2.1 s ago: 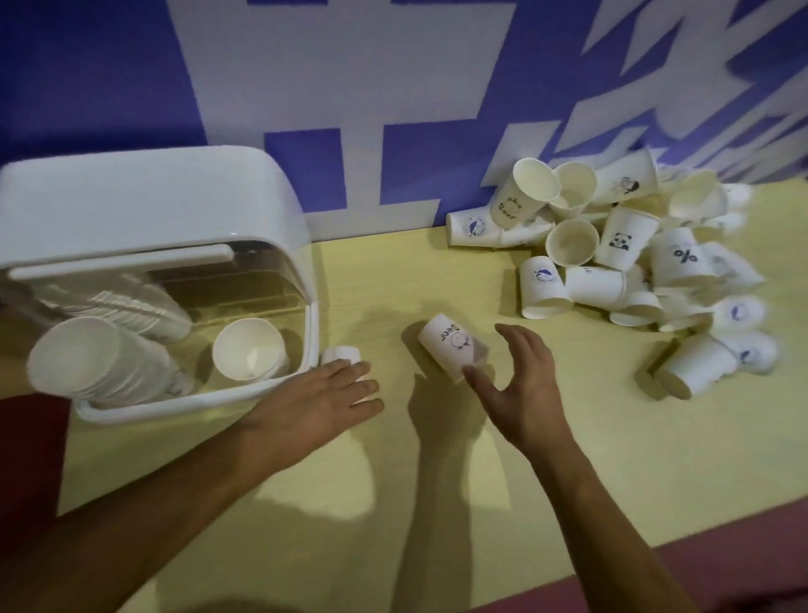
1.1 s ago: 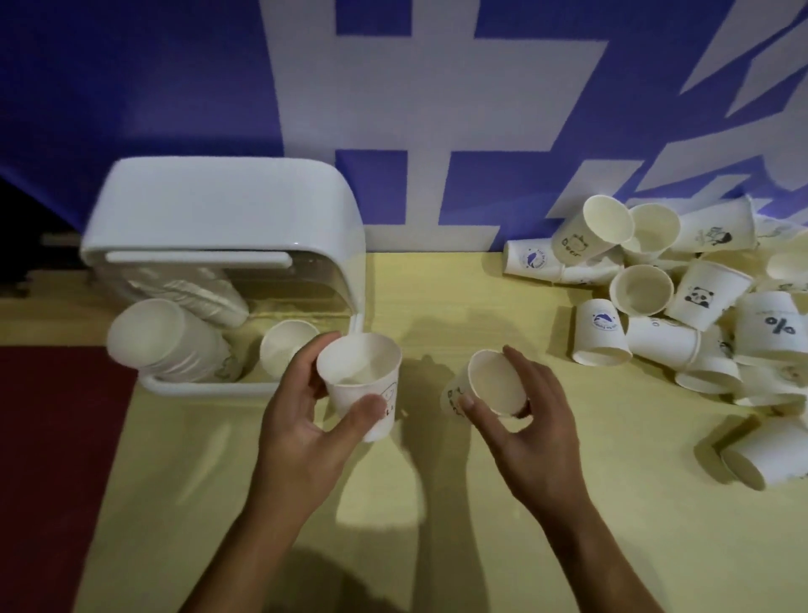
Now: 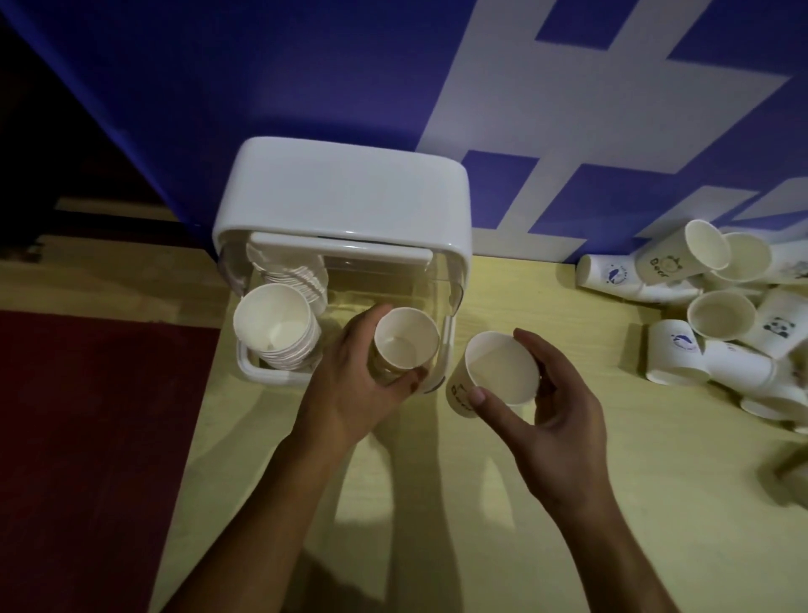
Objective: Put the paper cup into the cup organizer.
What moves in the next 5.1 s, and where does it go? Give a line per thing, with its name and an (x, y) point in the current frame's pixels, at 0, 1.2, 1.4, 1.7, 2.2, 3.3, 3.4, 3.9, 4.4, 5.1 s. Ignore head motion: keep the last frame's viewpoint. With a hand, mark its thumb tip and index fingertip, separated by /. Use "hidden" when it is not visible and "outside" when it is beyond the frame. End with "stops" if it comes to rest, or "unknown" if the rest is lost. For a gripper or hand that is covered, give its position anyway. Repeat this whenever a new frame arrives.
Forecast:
paper cup with bear print: (495, 373) (404, 345) (401, 343) (409, 342) (409, 342) (409, 342) (409, 342) (409, 342) hidden hidden
paper cup with bear print: (682, 253) (682, 253) (682, 253) (682, 253) (684, 253) (573, 355) (532, 366) (362, 359) (401, 328) (398, 343)
paper cup with blue whale logo: (675, 353) (675, 353) (675, 353) (675, 353) (675, 353) (661, 383) (638, 387) (473, 404) (485, 390) (470, 343)
left hand: (424, 373)/(391, 307) (369, 336)/(388, 307) (370, 335)/(383, 305) (444, 371)/(444, 341) (720, 296)/(676, 235) (649, 393)/(568, 306) (610, 410)/(518, 314) (379, 395)/(333, 316) (421, 356)/(380, 287) (410, 371)/(383, 302)
right hand: (473, 399)/(516, 334) (375, 372)/(415, 313) (376, 370)/(418, 310) (496, 386)/(519, 354) (743, 385)/(769, 369) (646, 395)/(700, 365) (624, 401)/(674, 367) (459, 434)/(501, 379) (471, 417)/(508, 366) (448, 366)/(493, 317)

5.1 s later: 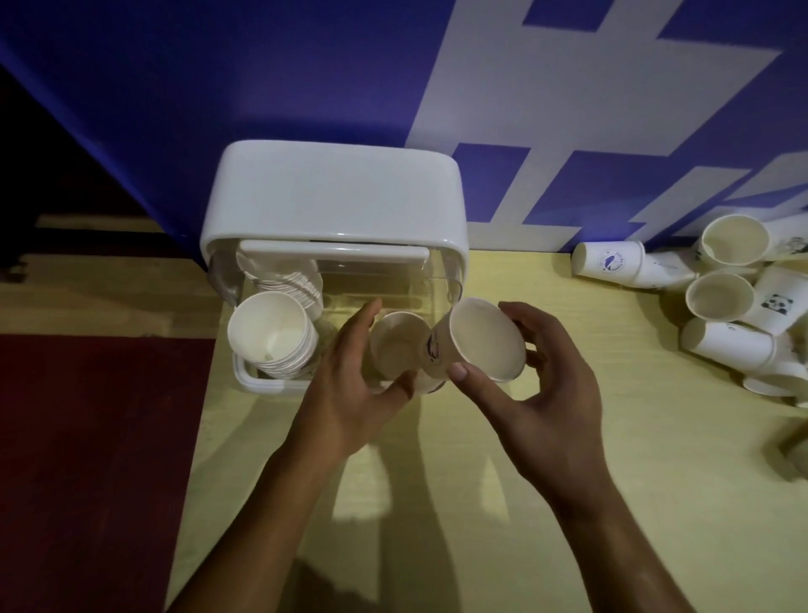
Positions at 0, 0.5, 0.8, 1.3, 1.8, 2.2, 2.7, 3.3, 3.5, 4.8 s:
paper cup with blue whale logo: (473, 341) (415, 330) (408, 339) (403, 342) (395, 344) (395, 344) (395, 344) (395, 344) (395, 344) hidden
white paper cup: (720, 297) (720, 297) (720, 297) (720, 297) (720, 297) (722, 298) (712, 297) (648, 322) (630, 328) (394, 338)
paper cup with panda print: (778, 301) (778, 301) (778, 301) (778, 301) (778, 301) (778, 301) (778, 301) (739, 316) (727, 322) (480, 362)
left hand: (413, 373)/(380, 304) (375, 324)/(391, 290) (369, 332)/(385, 302) (376, 333)/(380, 302) (612, 319)/(600, 285) (767, 324)/(702, 275) (767, 314)/(716, 279) (713, 341)/(639, 297) (692, 346)/(617, 300) (423, 376)/(366, 295)
right hand: (453, 366)/(495, 313) (386, 362)/(427, 303) (378, 376)/(415, 310) (380, 376)/(428, 306) (607, 371)/(628, 341) (786, 389)/(796, 369) outside (731, 294)/(768, 305) (715, 298)/(745, 315) (459, 402)/(499, 331)

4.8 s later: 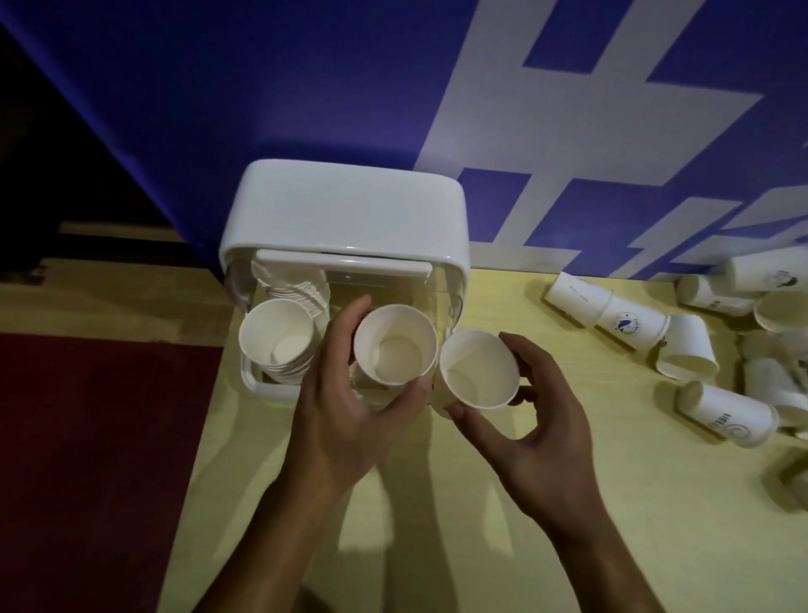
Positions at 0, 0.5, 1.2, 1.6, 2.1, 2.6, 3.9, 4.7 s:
paper cup with panda print: (476, 372) (496, 365) (437, 336) (413, 345) stops
paper cup with blue whale logo: (577, 298) (577, 298) (577, 298) (577, 298) (577, 298) (577, 298) (568, 336) (398, 399)
paper cup with blue whale logo: (633, 324) (633, 324) (633, 324) (633, 324) (633, 324) (633, 324) (634, 337) (519, 396)
left hand: (421, 382)/(370, 304) (431, 378)/(391, 312) (386, 334)/(388, 294) (377, 342)/(399, 314) (378, 350)/(379, 323) (621, 352)/(615, 307) (614, 364)/(566, 314) (423, 428)/(386, 355)
right hand: (454, 409)/(495, 343) (480, 397)/(520, 337) (414, 376)/(459, 305) (394, 382)/(428, 324) (407, 382)/(449, 324) (673, 404)/(687, 381) (643, 357)/(669, 326) (503, 420)/(530, 351)

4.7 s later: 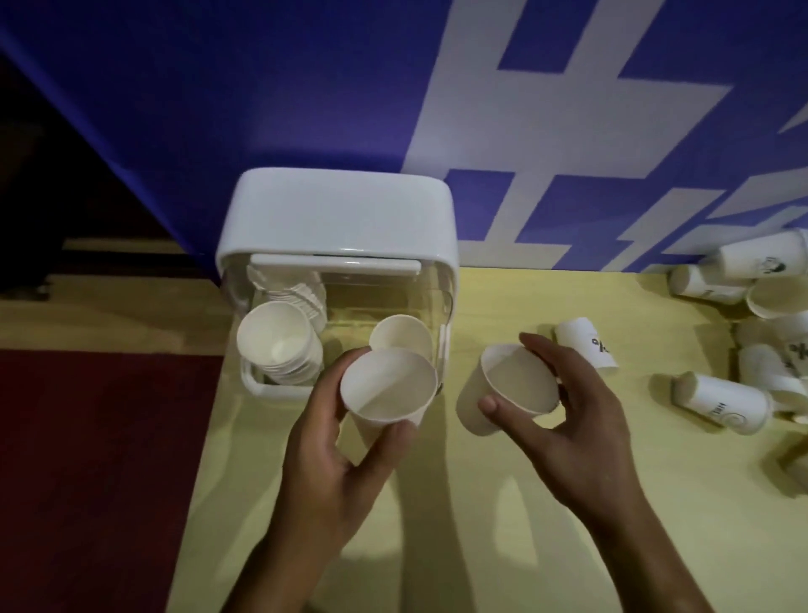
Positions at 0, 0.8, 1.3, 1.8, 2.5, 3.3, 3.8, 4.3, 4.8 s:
paper cup with blue whale logo: (388, 392) (398, 326) (395, 347) (380, 342) hidden hidden hidden hidden hidden
paper cup with blue whale logo: (509, 387) (492, 367) (486, 368) (435, 320) (398, 339) stops
paper cup with percent sign: (586, 344) (586, 344) (586, 344) (586, 344) (586, 344) (586, 344) (605, 339) (657, 335) (633, 366)
paper cup with HELLO smiley: (723, 403) (723, 403) (723, 403) (723, 403) (723, 403) (723, 403) (723, 403) (701, 390) (674, 373)
left hand: (411, 418)/(375, 350) (419, 349)/(373, 296) (420, 372)/(380, 314) (359, 348)/(356, 306) (361, 330)/(379, 306) (563, 390)/(542, 344) (592, 374)/(573, 333) (625, 363)/(599, 305) (626, 391)/(560, 333)
right hand: (489, 408)/(516, 342) (470, 396)/(497, 330) (460, 395)/(491, 333) (402, 354)/(449, 279) (377, 368)/(409, 305) (595, 406)/(603, 378) (782, 425)/(783, 429) (738, 367)/(720, 400) (673, 366)/(693, 360)

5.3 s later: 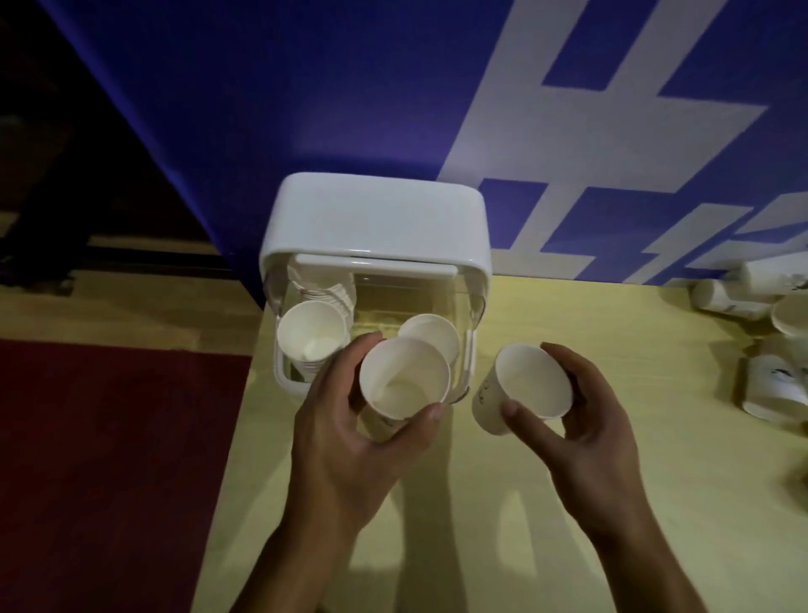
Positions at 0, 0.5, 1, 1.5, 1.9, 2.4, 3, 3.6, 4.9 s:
paper cup with percent sign: (404, 380) (440, 323) (432, 342) hidden hidden hidden hidden hidden hidden
paper cup with HELLO smiley: (521, 388) (532, 383) (531, 362) (454, 315) (437, 335) (430, 342) (433, 327) (429, 289) hidden
paper cup with percent sign: (788, 370) (788, 370) (788, 370) (788, 370) (788, 370) (788, 370) (788, 370) (788, 370) (717, 379)
left hand: (438, 410)/(390, 337) (463, 348)/(413, 285) (454, 366)/(412, 307) (400, 316)/(415, 287) (397, 335)/(410, 308) (394, 342)/(413, 320) (402, 324)/(421, 348) (395, 278)/(406, 300) (722, 386)/(780, 364)
right hand: (498, 405)/(541, 348) (503, 406)/(548, 347) (506, 393)/(549, 326) (418, 353)/(467, 281) (410, 374)/(446, 311) (405, 383)/(442, 317) (410, 363)/(439, 334) (407, 308)/(436, 291) outside

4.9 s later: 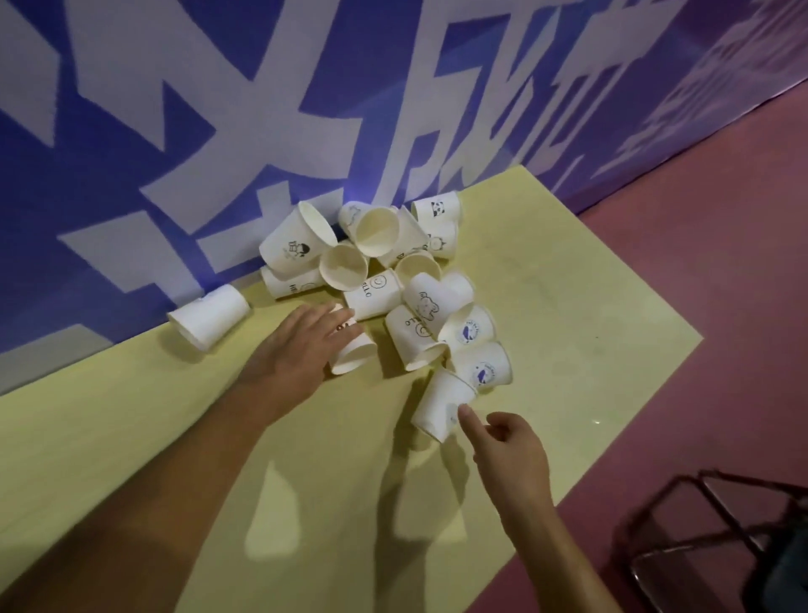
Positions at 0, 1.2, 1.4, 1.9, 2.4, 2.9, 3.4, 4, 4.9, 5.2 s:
paper cup with percent sign: (350, 344) hidden hidden outside outside hidden hidden hidden hidden hidden
white paper cup with small print: (442, 404) outside outside outside outside outside outside outside hidden hidden
left hand: (325, 368)/(353, 322) outside outside outside outside outside outside outside (224, 323)/(166, 330) (218, 309)/(174, 324)
right hand: (463, 406)/(484, 419) outside outside outside outside outside outside outside (326, 431)/(337, 398) (327, 327)/(346, 321)

